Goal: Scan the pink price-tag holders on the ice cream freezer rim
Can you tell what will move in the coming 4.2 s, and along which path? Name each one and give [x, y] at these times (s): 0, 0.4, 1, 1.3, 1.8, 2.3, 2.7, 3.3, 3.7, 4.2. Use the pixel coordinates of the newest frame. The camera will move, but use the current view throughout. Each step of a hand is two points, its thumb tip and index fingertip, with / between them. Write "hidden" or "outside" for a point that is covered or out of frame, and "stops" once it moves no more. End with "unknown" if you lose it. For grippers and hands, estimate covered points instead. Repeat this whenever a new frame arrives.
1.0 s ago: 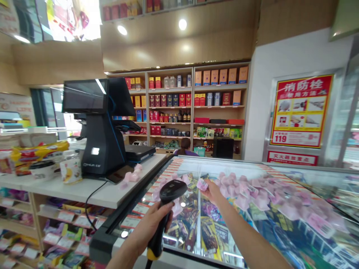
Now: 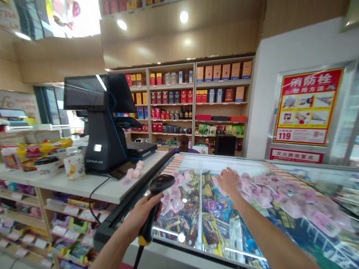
black and yellow barcode scanner: [155, 200] [151, 202] [167, 203] [177, 208] [161, 200] [143, 205] [148, 207] [168, 207] [164, 199] [159, 202]
pink price-tag holder: hidden [182, 178] [209, 172] [216, 171] [211, 176] hidden hidden hidden hidden hidden
pink price-tag holder: hidden hidden hidden hidden hidden hidden [192, 176] [207, 172] hidden hidden
left hand: [163, 194]/[162, 203] [159, 196]/[157, 204] [173, 201]/[174, 207] [184, 206]/[182, 217] [169, 195]/[169, 202] [151, 198]/[151, 208] [156, 202]/[156, 211] [176, 202]/[175, 211] [171, 194]/[170, 203] [166, 196]/[166, 206]
right hand: [219, 176]/[221, 176] [186, 177]/[182, 172] [211, 168]/[211, 168] [217, 167]/[217, 166] [213, 174]/[210, 171] [193, 176]/[189, 172] [195, 174]/[192, 171] [211, 169]/[210, 166] [215, 174]/[212, 171] [182, 198]/[180, 194]

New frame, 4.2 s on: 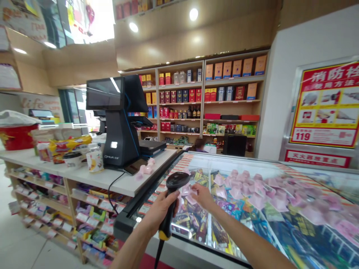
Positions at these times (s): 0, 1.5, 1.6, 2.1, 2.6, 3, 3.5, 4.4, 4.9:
black and yellow barcode scanner: [173, 196] [234, 189] [239, 196] [238, 197] [245, 199] [260, 189] [258, 190] [247, 203] [250, 197]
pink price-tag holder: hidden hidden hidden [181, 195] [203, 178] [211, 178] hidden hidden hidden
left hand: [179, 191]/[179, 200] [245, 198]/[237, 185] [220, 205]/[212, 185] [183, 202]/[181, 192] [201, 182]/[201, 175] [208, 184]/[209, 178] unknown
right hand: [192, 194]/[190, 190] [232, 185]/[225, 183] [235, 186]/[230, 186] [233, 190]/[231, 199] [240, 191]/[236, 197] [254, 180]/[250, 183] [253, 182]/[249, 184] [241, 194]/[239, 202] [243, 188]/[242, 196]

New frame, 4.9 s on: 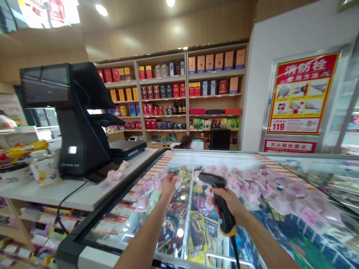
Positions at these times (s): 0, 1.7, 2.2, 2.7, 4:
pink price-tag holder: hidden hidden hidden [162, 176] [193, 176]

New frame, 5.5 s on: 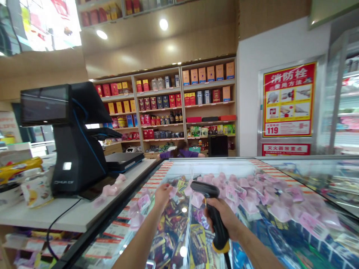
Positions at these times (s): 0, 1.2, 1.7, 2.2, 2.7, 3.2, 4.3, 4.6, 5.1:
black and yellow barcode scanner: [213, 211] [197, 218] [203, 212] [206, 208] [201, 213] stops
pink price-tag holder: hidden [154, 189] [164, 191] [179, 189] hidden hidden hidden hidden hidden
pink price-tag holder: hidden hidden hidden [145, 195] [152, 189] [162, 186] hidden hidden hidden
pink price-tag holder: hidden hidden hidden hidden hidden hidden [138, 210] [150, 190] [162, 190]
left hand: [172, 186]/[171, 185] [150, 188]/[151, 189] [161, 186]/[159, 187] [174, 189]/[172, 187] [153, 185]/[152, 184] [158, 186]/[161, 184] [137, 205]/[136, 202] [146, 186]/[149, 188] [159, 186]/[162, 187]
right hand: [207, 200]/[205, 208] [191, 208]/[191, 222] [196, 202]/[196, 213] [199, 198]/[197, 205] [195, 203]/[194, 215] [193, 205]/[192, 215] [193, 205]/[193, 219] [193, 207]/[192, 217] [196, 203]/[194, 212]

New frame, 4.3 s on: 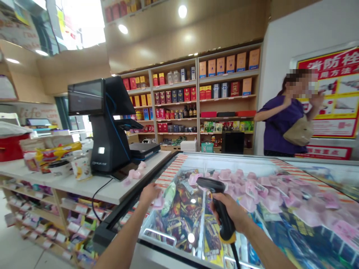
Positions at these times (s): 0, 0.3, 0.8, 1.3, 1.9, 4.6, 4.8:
black and yellow barcode scanner: [219, 204] [220, 204] [221, 203] [224, 202] [218, 206] [115, 169] [150, 192]
pink price-tag holder: [159, 193] [169, 177] [180, 178] [193, 180] hidden hidden hidden
pink price-tag holder: [158, 203] [158, 203] [158, 203] [158, 203] [166, 187] hidden hidden
left hand: [158, 188]/[157, 185] [165, 173]/[168, 175] [177, 174]/[179, 176] [192, 185]/[191, 178] [168, 185]/[170, 184] [114, 183]/[119, 183] [156, 194]/[156, 196]
right hand: [213, 194]/[212, 206] [213, 195]/[211, 204] [216, 192]/[214, 200] [218, 190]/[215, 197] [212, 197]/[211, 207] [189, 190]/[189, 182] [191, 181]/[193, 177]

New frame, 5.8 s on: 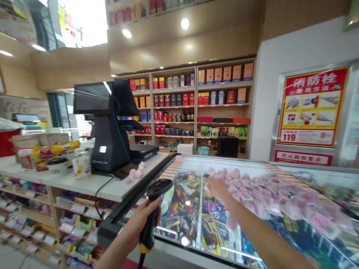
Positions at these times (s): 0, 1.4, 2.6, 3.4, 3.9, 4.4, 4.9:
black and yellow barcode scanner: [153, 206] [137, 213] [153, 216] [152, 211] [155, 212] [164, 200] [176, 196]
pink price-tag holder: hidden [184, 181] [170, 182] [170, 182] [170, 182] hidden hidden
pink price-tag holder: hidden hidden hidden hidden [210, 184] [199, 181] [202, 178]
left hand: [161, 199]/[159, 206] [147, 207]/[143, 218] [164, 211]/[160, 220] [162, 206]/[157, 214] [166, 207]/[160, 218] [175, 195]/[170, 204] [184, 192]/[180, 200]
right hand: [208, 184]/[205, 180] [185, 179]/[185, 177] unknown

